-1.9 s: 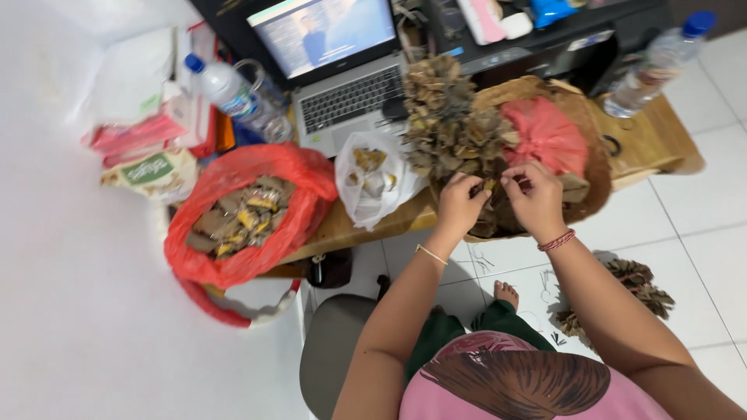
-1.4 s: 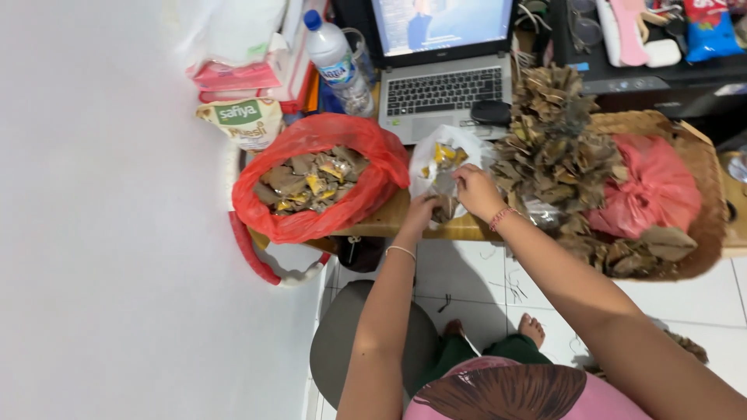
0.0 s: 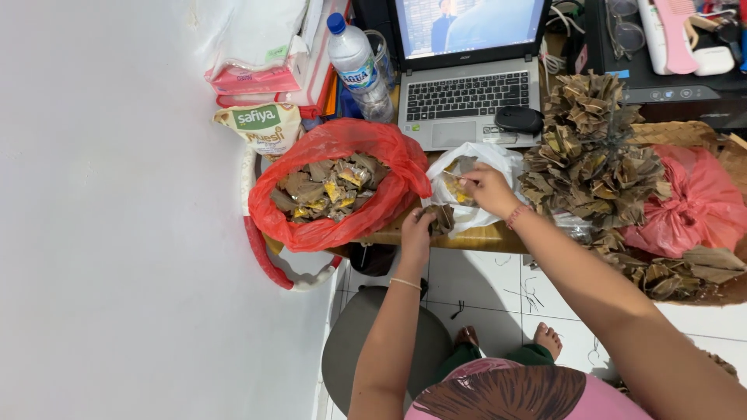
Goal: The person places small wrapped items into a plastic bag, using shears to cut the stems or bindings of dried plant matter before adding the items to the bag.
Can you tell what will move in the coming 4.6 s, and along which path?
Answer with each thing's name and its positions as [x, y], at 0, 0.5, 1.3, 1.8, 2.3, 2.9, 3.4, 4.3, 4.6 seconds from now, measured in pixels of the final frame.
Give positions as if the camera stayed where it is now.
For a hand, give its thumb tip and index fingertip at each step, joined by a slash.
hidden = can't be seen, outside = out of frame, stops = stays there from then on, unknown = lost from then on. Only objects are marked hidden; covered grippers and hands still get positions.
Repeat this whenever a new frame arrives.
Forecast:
white plastic bag of packets: [473, 184] [473, 184] [473, 185] [456, 154] outside [744, 159] stops
folded dried leaf cone: [440, 218] [512, 238] [441, 217] [442, 196] [636, 194] [649, 215] outside [720, 258] [718, 256]
small clear and yellow packet: [460, 184] [529, 237] [479, 207] [450, 189] [658, 182] [660, 214] outside [722, 256] [718, 261]
left hand: [436, 214]/[434, 208] [501, 216]/[518, 218] [444, 202]/[443, 202] [442, 169]/[446, 165] [669, 154]/[676, 143] [656, 185]/[643, 183] outside [732, 241]/[706, 208] [739, 252]/[693, 189]
right hand: [463, 182]/[459, 179] [540, 234]/[541, 229] [485, 201]/[484, 177] [485, 178]/[480, 160] outside outside outside [725, 252]/[722, 249] [718, 251]/[715, 247]

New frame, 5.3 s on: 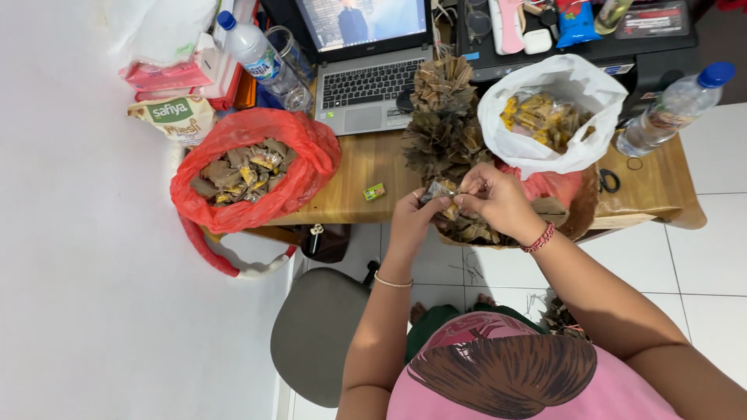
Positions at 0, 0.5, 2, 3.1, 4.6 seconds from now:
blue stapler: hidden hidden hidden [499, 218] [568, 210]
folded dried leaf cone: [441, 198] [423, 218] [456, 209] [472, 205] [526, 199]
small clear and yellow packet: [445, 194] [430, 216] [464, 208] [479, 203] [532, 206]
left hand: [447, 202]/[444, 199] [427, 219]/[426, 218] [464, 208]/[460, 203] [481, 203]/[474, 192] [529, 199]/[523, 190]
right hand: [454, 202]/[460, 187] [542, 195]/[533, 192] [509, 233]/[503, 227] [509, 236]/[510, 212] [545, 221]/[551, 210]

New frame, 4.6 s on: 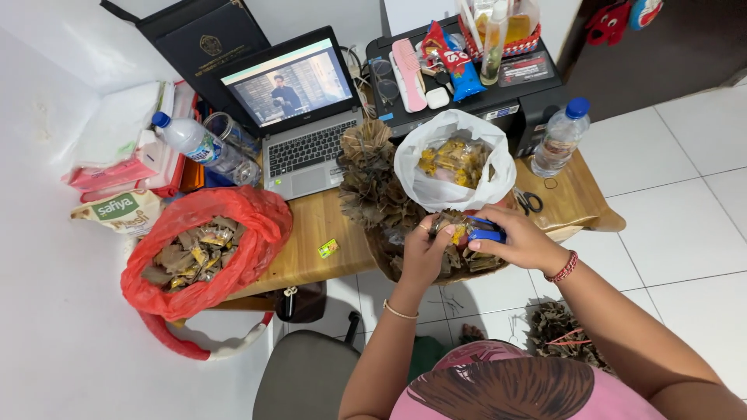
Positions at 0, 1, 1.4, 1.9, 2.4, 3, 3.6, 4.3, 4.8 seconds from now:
blue stapler: [484, 231] [488, 220] [482, 228] [457, 222] [328, 249] [321, 258] [495, 234] [495, 239] [447, 162]
folded dried leaf cone: [449, 226] [451, 227] [453, 234] [430, 229] [248, 276] hidden hidden hidden hidden
small clear and yellow packet: [456, 232] [455, 233] [457, 242] [434, 232] [253, 270] hidden hidden hidden hidden
left hand: [450, 227]/[447, 219] [456, 234]/[454, 207] [459, 247]/[458, 211] [438, 239]/[437, 222] [247, 274]/[244, 272] [263, 232]/[250, 230] [431, 244]/[433, 242] [477, 261]/[465, 248] [464, 247]/[451, 242]
right hand: [467, 245]/[472, 233] [472, 241]/[470, 211] [468, 247]/[471, 228] [446, 241]/[449, 221] [315, 270]/[323, 248] [305, 273]/[315, 253] [471, 239]/[486, 228] [484, 249]/[491, 229] [445, 178]/[452, 153]

